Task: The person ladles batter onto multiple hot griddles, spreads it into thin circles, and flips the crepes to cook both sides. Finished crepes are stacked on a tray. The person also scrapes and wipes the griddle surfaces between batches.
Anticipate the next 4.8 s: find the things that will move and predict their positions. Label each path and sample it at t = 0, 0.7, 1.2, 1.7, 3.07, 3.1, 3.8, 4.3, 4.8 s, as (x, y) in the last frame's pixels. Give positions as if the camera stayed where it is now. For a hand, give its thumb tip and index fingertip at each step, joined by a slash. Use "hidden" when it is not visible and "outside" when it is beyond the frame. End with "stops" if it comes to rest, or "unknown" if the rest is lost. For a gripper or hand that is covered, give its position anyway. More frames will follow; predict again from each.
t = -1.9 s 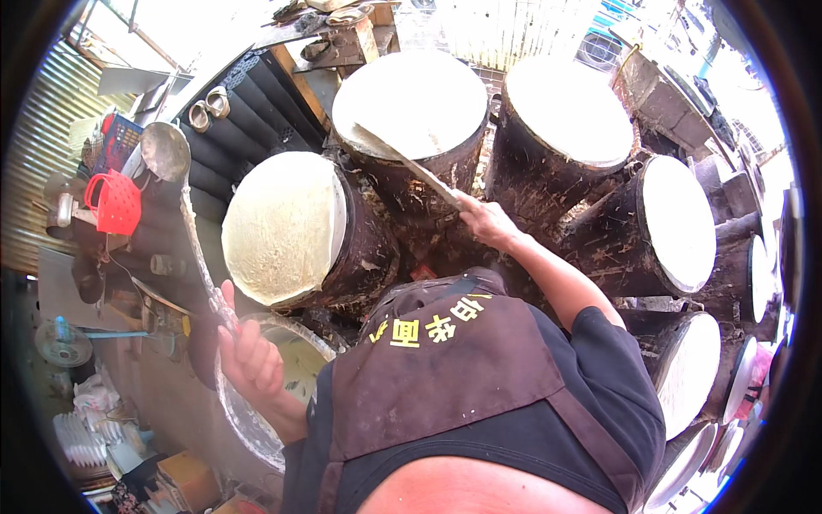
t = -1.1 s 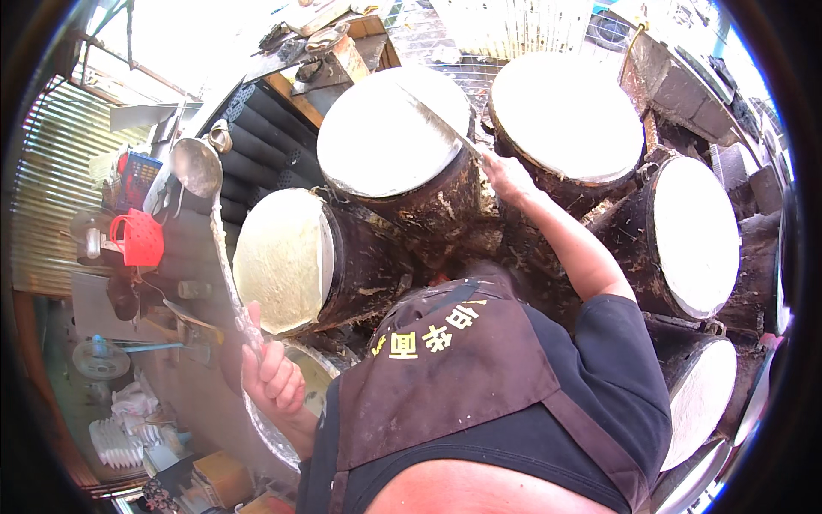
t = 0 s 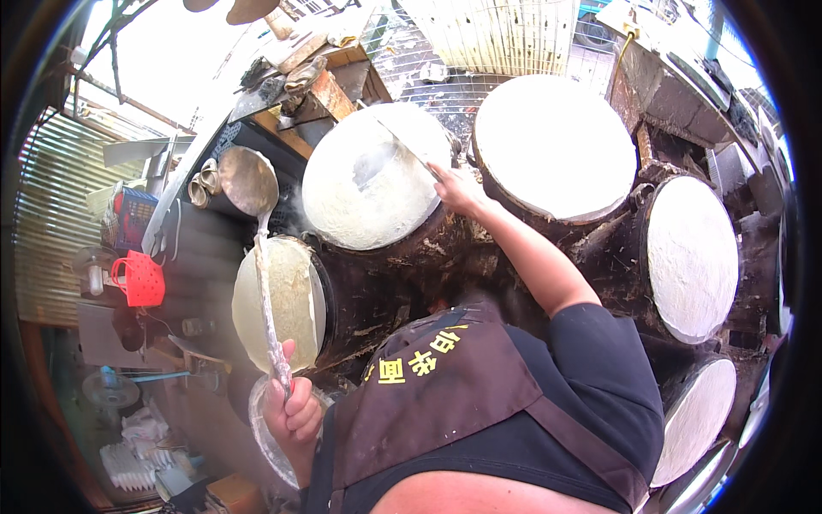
long-handled metal ladle: (263, 263) (281, 258) (289, 281) (330, 294) (306, 285) (314, 284) (314, 343) (273, 371) (273, 419)
long flat batter spreader stick: (414, 152) (389, 173) (389, 186) (412, 185) (386, 241) (383, 257) (424, 235) (256, 427) (308, 466)
left hand: (267, 379)/(285, 345) (280, 372)/(302, 336) (289, 389)/(311, 354) (327, 371)/(344, 343) (277, 352)/(301, 331) (279, 352)/(306, 333) (299, 387)/(312, 370) (277, 417)/(288, 395) (293, 460)/(296, 443)
right hand: (439, 184)/(431, 163) (420, 209)/(409, 185) (423, 210)/(408, 190) (459, 198)/(435, 182) (430, 285)/(418, 264) (422, 293)/(407, 276) (452, 299)/(449, 270) (317, 411)/(289, 405) (327, 302)/(303, 304)

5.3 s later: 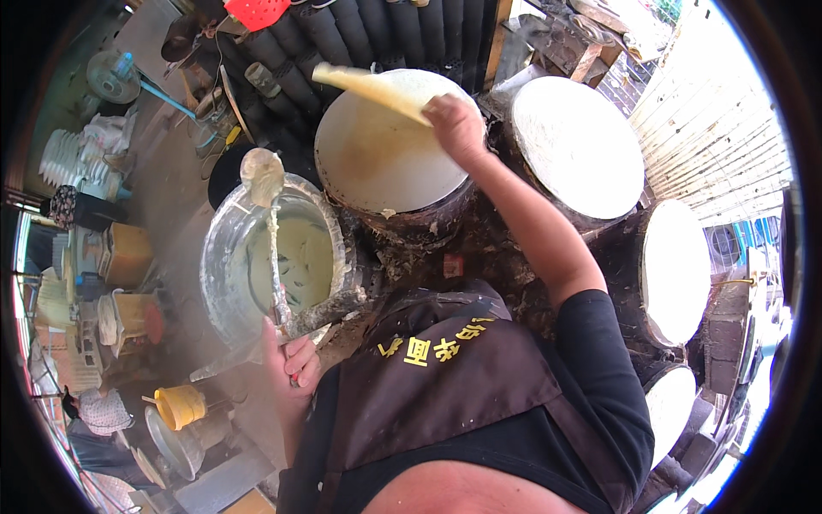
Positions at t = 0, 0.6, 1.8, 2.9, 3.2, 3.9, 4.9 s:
long-handled metal ladle: (274, 244) (286, 219) (498, 433) (447, 439) (385, 391) (233, 300) (255, 292)
long flat batter spreader stick: (285, 330) (293, 306) (365, 403) (332, 424) (289, 359) (408, 275) (389, 158)
large thin round crepe: (379, 94) (534, 138) outside outside hidden hidden hidden
left hand: (258, 322)/(284, 301) (258, 292)/(289, 311) (371, 413)/(408, 398) (352, 436)/(379, 419) (343, 411)/(371, 387) (229, 331)/(234, 317) (252, 330)/(257, 322)
right hand: (427, 113)/(428, 113) (568, 141)/(575, 148) outside outside (357, 441)/(368, 422) (404, 353)/(414, 338) (428, 211)/(418, 186)

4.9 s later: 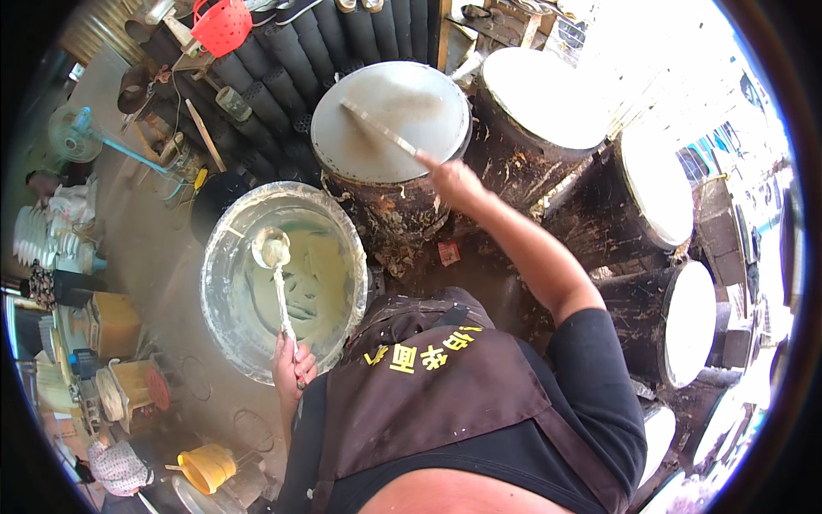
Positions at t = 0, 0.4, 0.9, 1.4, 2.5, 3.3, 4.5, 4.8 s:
long-handled metal ladle: (281, 296) (287, 315) (326, 304) (264, 293) (271, 281) (270, 275) (259, 296) (258, 292)
long flat batter spreader stick: (392, 136) (411, 86) (365, 211) (339, 250) (310, 265) (338, 273) (309, 236) (343, 243)
left hand: (285, 338)/(288, 328) (298, 353)/(298, 342) (337, 332)/(330, 321) (279, 311)/(267, 307) (280, 303)/(276, 297) (276, 310)/(276, 297) (265, 344)/(264, 321) (258, 334)/(260, 314)
right hand: (438, 176)/(422, 157) (442, 108)/(428, 96) (425, 243)/(411, 220) (364, 267)/(358, 256) (344, 295)/(338, 276) (396, 305)/(381, 288) (370, 275)/(355, 250) (391, 279)/(374, 256)

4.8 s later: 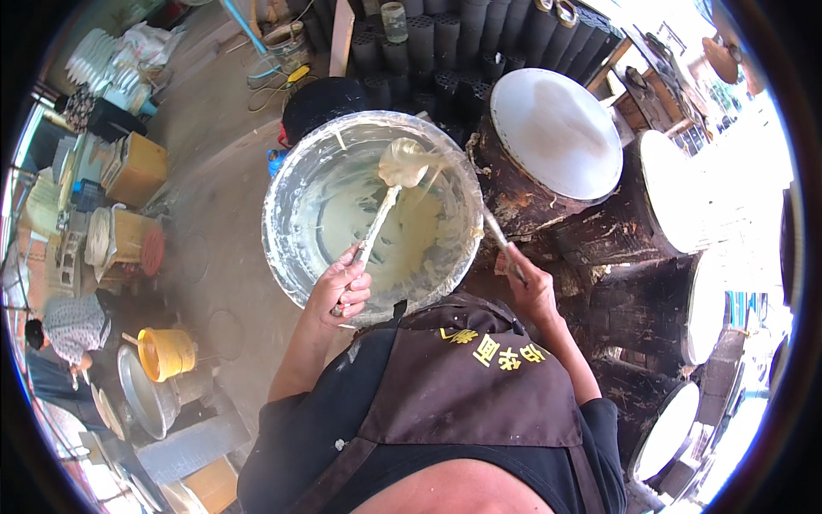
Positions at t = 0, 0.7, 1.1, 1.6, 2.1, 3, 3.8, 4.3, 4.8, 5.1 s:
long-handled metal ladle: (380, 218) (589, 131) (597, 123) (595, 66) (399, 121) (321, 144) (361, 157) (377, 169) (390, 183) (401, 181)
long flat batter spreader stick: (485, 216) (620, 174) (618, 188) (622, 188) (600, 152) (576, 126) (598, 112) (554, 101) (538, 113) (546, 104)
left hand: (358, 263)/(367, 242) (574, 166)/(568, 154) (568, 150)/(567, 131) (578, 122)/(569, 94) (390, 183)/(392, 165) (322, 219)/(328, 195) (370, 243)/(371, 219) (383, 250)/(384, 230) (400, 266)/(398, 246) (409, 266)/(408, 246)
right hand: (512, 271)/(512, 244) (618, 257)/(631, 231) (612, 252)/(621, 228) (609, 245)/(619, 225) (589, 201)/(594, 182) (576, 174)/(575, 156) (605, 155)/(603, 137) (581, 151)/(574, 133) (582, 154)/(571, 137) (585, 141)/(576, 130)

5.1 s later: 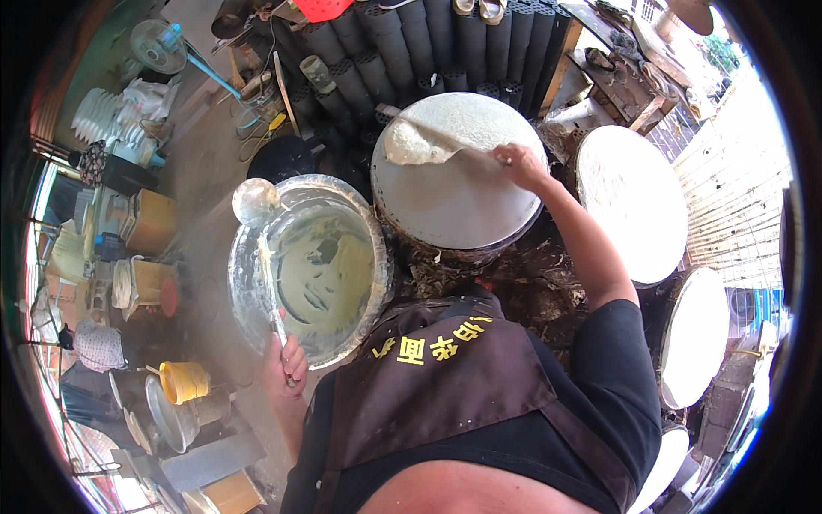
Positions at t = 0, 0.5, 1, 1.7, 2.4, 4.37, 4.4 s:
long-handled metal ladle: (267, 267) (271, 276) (277, 285) (266, 272) (257, 261) (394, 211) (405, 214)
long flat batter spreader stick: (447, 136) (444, 162) (455, 175) (486, 181) (487, 249) (513, 169) (508, 163)
left hand: (272, 336)/(282, 317) (280, 348)/(289, 327) (289, 356)/(296, 335) unknown
right hand: (503, 167)/(489, 156) (520, 173)/(504, 166) (534, 169)/(520, 166) (512, 272)/(507, 250) (488, 297)/(492, 271) (517, 232)/(522, 206) (514, 222)/(517, 197)

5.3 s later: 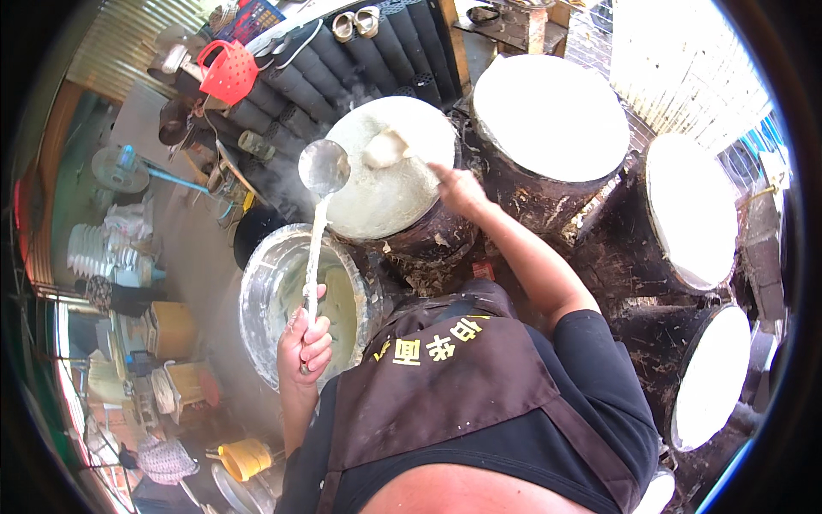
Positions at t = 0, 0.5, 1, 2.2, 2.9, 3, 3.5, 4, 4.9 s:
long-handled metal ladle: (316, 238) (319, 243) (332, 190) (289, 285) (458, 319) (470, 317) (548, 291) (560, 285) (536, 329)
long flat batter spreader stick: (411, 157) (423, 173) (442, 177) (380, 232) (376, 292) (344, 314) (460, 326) (480, 324) (458, 305)
large thin round crepe: (691, 211) (691, 211) (691, 211) (691, 211) (691, 211) (691, 211) (691, 211) (722, 205) (551, 461)
left hand: (299, 314)/(319, 292) (310, 288)/(325, 273) (339, 232)/(337, 216) (275, 342)/(280, 318) (390, 322)/(406, 335) (408, 317)/(420, 335) (485, 328)/(500, 312) (506, 323)/(520, 307) (476, 300)/(491, 324)
right hand: (445, 185)/(432, 165) (459, 195)/(440, 174) (446, 244)/(452, 214) (435, 280)/(418, 258) (427, 360)/(418, 335) (410, 372)/(406, 352) (679, 287)/(686, 267) (735, 218)/(728, 226) (555, 491)/(555, 489)

